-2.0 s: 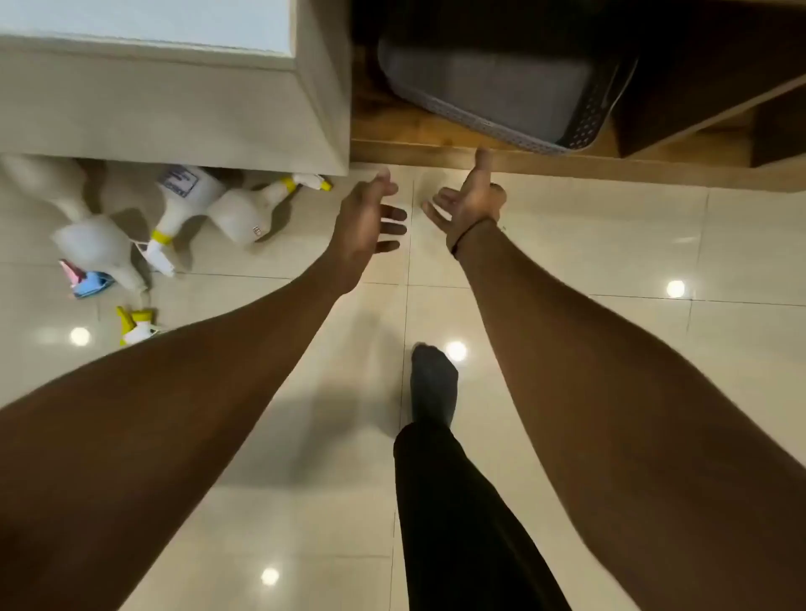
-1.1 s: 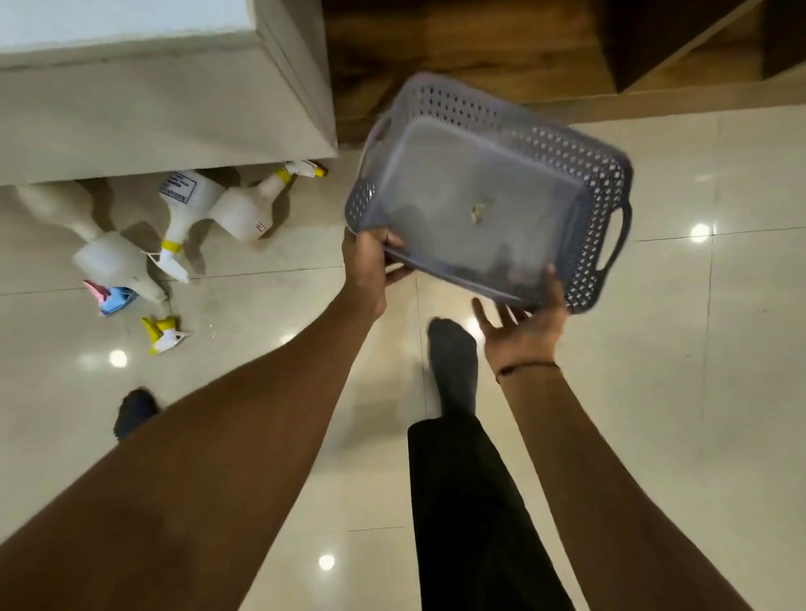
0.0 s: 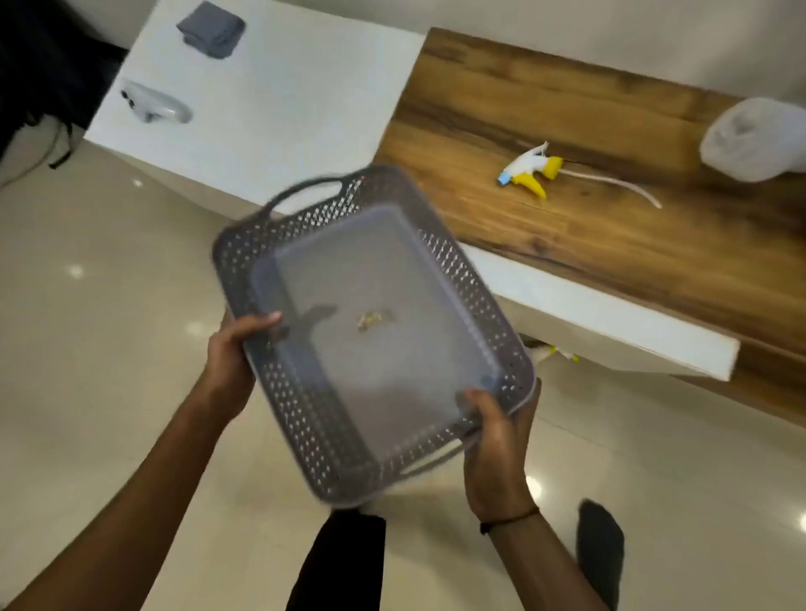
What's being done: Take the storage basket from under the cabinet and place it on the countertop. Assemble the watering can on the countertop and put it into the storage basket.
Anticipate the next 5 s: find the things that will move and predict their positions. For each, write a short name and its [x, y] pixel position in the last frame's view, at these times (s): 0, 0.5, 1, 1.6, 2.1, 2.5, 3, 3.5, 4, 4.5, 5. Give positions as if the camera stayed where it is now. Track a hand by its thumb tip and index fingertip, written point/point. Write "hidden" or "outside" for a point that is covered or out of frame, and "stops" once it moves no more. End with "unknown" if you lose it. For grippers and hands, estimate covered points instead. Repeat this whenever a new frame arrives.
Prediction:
gray plastic storage basket: [371, 330] [423, 135] [455, 135] [449, 122] stops
spray head with blue nozzle: [529, 169] [529, 169] [529, 169] [625, 172] outside outside outside [774, 49] [696, 86] [701, 82] [653, 88]
white plastic bottle: [753, 140] [753, 140] [753, 140] [753, 140] [776, 149] [692, 155] [558, 239] [572, 182] [538, 190] [505, 155] [488, 154]
left hand: [276, 324]/[284, 301] [333, 176]/[348, 152] [355, 155]/[370, 146] [435, 80]/[433, 74] [765, 190]/[801, 87] [720, 185]/[687, 118] [577, 282]/[548, 205] [585, 226]/[557, 135] [541, 230]/[526, 141] [428, 100]/[482, 132] [485, 192]/[463, 102]
right hand: [465, 395]/[505, 353] [436, 200]/[477, 222] [564, 161]/[574, 129] [630, 198]/[645, 178] outside outside outside [673, 56]/[683, 55] [608, 108]/[613, 100] [611, 68]/[629, 77] [574, 78]/[582, 90]

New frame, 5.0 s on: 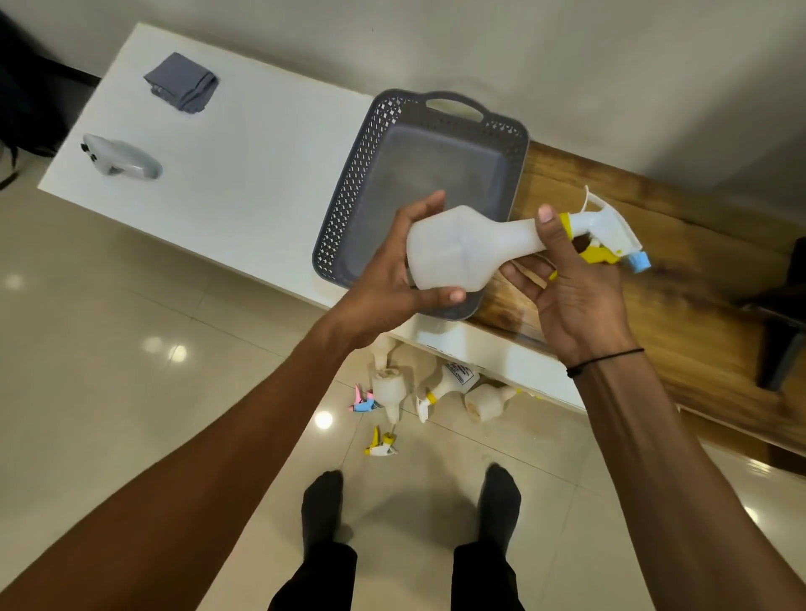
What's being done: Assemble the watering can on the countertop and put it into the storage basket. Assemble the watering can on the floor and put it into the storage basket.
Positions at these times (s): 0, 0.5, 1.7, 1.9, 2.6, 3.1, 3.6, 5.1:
spray head with blue nozzle: [604, 234] [599, 231] [610, 227] [622, 208] [420, 100] [410, 95] hidden hidden
white plastic bottle: [460, 249] [450, 252] [470, 240] [467, 243] [395, 145] [404, 146] [404, 146] hidden
white plastic bottle: [389, 389] [389, 389] [389, 389] [389, 389] [389, 389] [389, 389] [389, 389] [407, 392]
left hand: [458, 299]/[437, 210] [409, 224]/[442, 255] [449, 270]/[436, 209] [437, 195]/[464, 235] [358, 194]/[369, 193] [351, 190]/[361, 185] [314, 350]/[325, 354] [391, 400]/[409, 370]
right hand: [538, 215]/[545, 221] [531, 219]/[543, 216] [550, 206]/[548, 212] [557, 191]/[552, 194] [377, 102]/[400, 95] [380, 148]/[423, 122] [374, 361]/[376, 349] [385, 419]/[397, 423]

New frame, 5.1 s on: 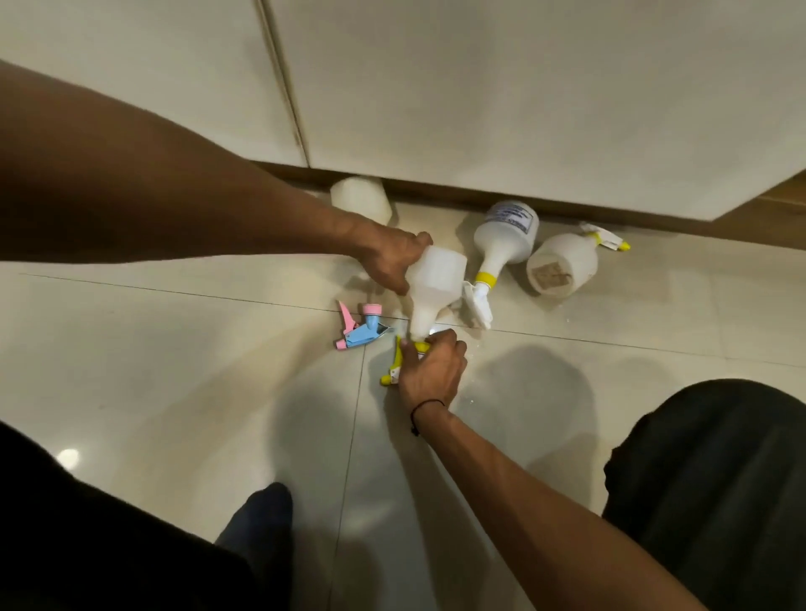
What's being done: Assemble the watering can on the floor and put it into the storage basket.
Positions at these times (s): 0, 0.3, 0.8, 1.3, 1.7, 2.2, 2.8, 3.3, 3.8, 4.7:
spray head with yellow nozzle: [399, 365] [416, 345] [402, 330] [413, 277] [401, 273] [425, 239] [427, 229] [427, 222] [417, 209] [429, 217]
white plastic bottle: [433, 281] [457, 258] [390, 218] [336, 173] [313, 125] [302, 168] [295, 149] [290, 143] [274, 152] [294, 129]
left hand: [412, 293]/[426, 241] [488, 239]/[451, 218] [388, 178]/[371, 200] [336, 107]/[320, 144] [278, 91]/[303, 106] [285, 105]/[304, 141] [265, 98]/[298, 119] [258, 83]/[290, 112] [253, 90]/[289, 134] [273, 125]/[278, 85]
right hand: [409, 338]/[430, 342] [425, 315]/[444, 323] [393, 287]/[432, 279] [382, 243]/[411, 241] [379, 226]/[397, 229] [377, 242]/[406, 219] [382, 218]/[414, 200] [383, 212]/[413, 193] [380, 206]/[395, 177] [394, 197]/[409, 170]

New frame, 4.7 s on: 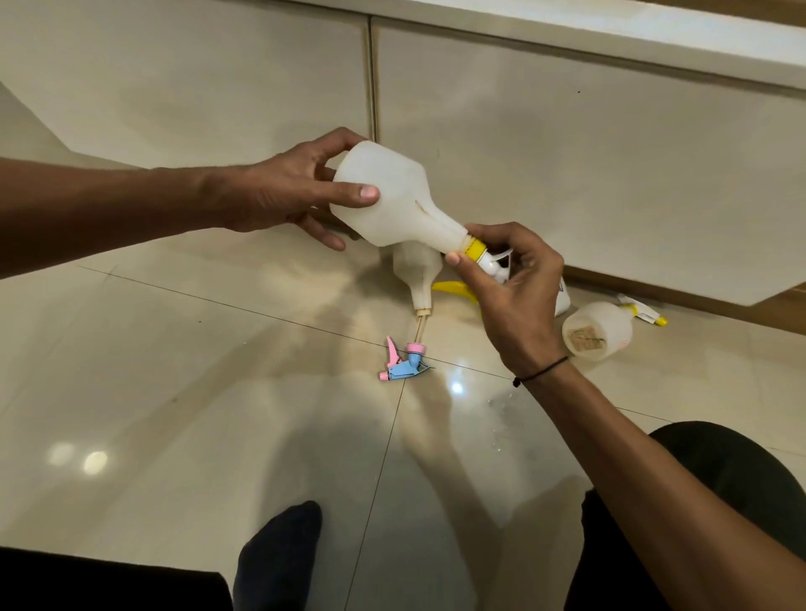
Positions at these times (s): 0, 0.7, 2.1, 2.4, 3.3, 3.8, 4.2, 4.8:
spray head with yellow nozzle: [481, 273] [476, 289] [463, 309] [464, 305] [473, 307] [490, 291] [485, 286] [466, 313]
white plastic bottle: [387, 198] [385, 214] [370, 216] [377, 209] [383, 221] [388, 239] [392, 209] [384, 218]
left hand: [377, 196]/[379, 166] [350, 260]/[383, 183] [345, 266]/[381, 180] [356, 257]/[387, 156] [374, 207]/[391, 203] [395, 199]/[394, 234] [397, 174]/[405, 190] [374, 234]/[406, 198]
right hand: [456, 254]/[470, 236] [449, 266]/[463, 245] [438, 272]/[441, 262] [443, 269]/[447, 258] [448, 273]/[456, 257] [469, 258]/[476, 246] [464, 255]/[477, 244] [446, 280]/[450, 264]

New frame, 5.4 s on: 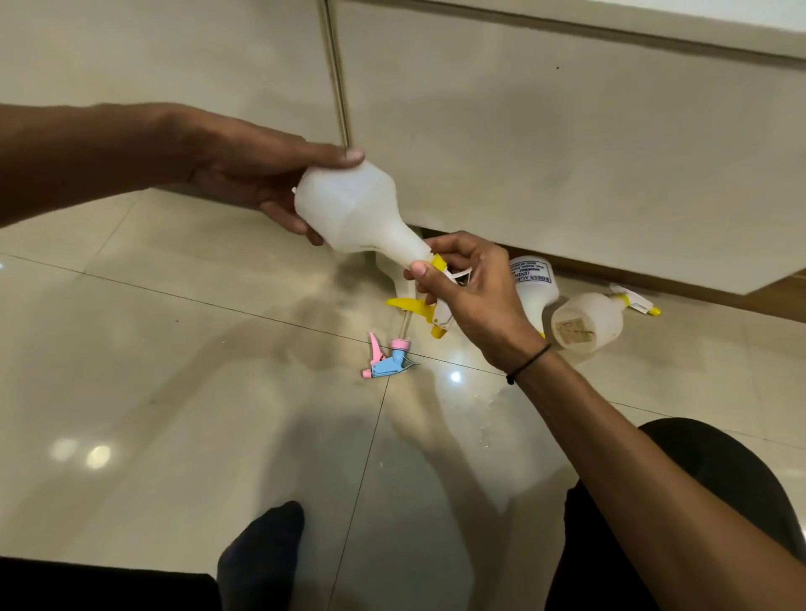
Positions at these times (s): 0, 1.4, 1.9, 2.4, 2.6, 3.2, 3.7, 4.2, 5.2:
spray head with yellow nozzle: [438, 300] [444, 302] [446, 281] [445, 310] [444, 302] [445, 283] [451, 286] [451, 316] [441, 297]
white plastic bottle: [353, 209] [355, 200] [349, 205] [354, 202] [356, 196] [356, 190] [346, 209] [357, 207] [346, 192]
left hand: [359, 152]/[364, 201] [319, 238]/[360, 166] [320, 232]/[355, 176] [316, 256]/[363, 170] [359, 173]/[389, 157] [361, 137]/[370, 191] [351, 193]/[361, 197] [333, 265]/[374, 171] [342, 178]/[373, 122]
right hand: [417, 268]/[426, 253] [428, 261]/[430, 255] [419, 267]/[429, 244] [427, 268]/[423, 260] [427, 259]/[429, 253] [425, 251]/[433, 236] [428, 255]/[439, 239] [433, 268]/[419, 266] [422, 254]/[422, 242]

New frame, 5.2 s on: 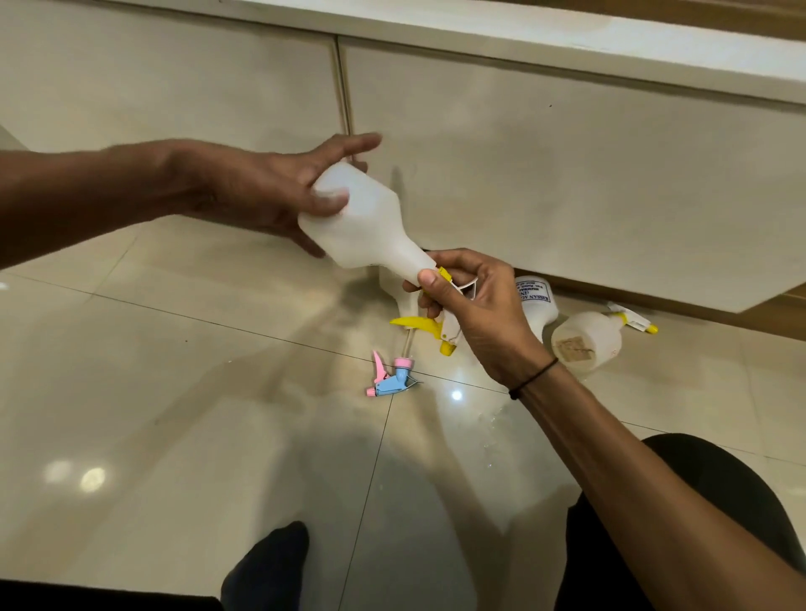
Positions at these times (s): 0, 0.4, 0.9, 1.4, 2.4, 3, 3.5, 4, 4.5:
spray head with yellow nozzle: [445, 317] [445, 328] [445, 312] [445, 294] [471, 214] hidden outside outside outside
white plastic bottle: [355, 219] [348, 229] [354, 211] [347, 216] [342, 220] hidden outside outside outside
left hand: [354, 208]/[380, 154] [332, 240]/[374, 185] [319, 225]/[372, 169] [334, 190]/[359, 205] [306, 276]/[360, 177] outside outside outside [394, 64]/[374, 94]
right hand: [426, 277]/[426, 264] [423, 287]/[422, 272] [424, 274]/[427, 256] [417, 272]/[424, 249] [453, 175]/[409, 211] unknown

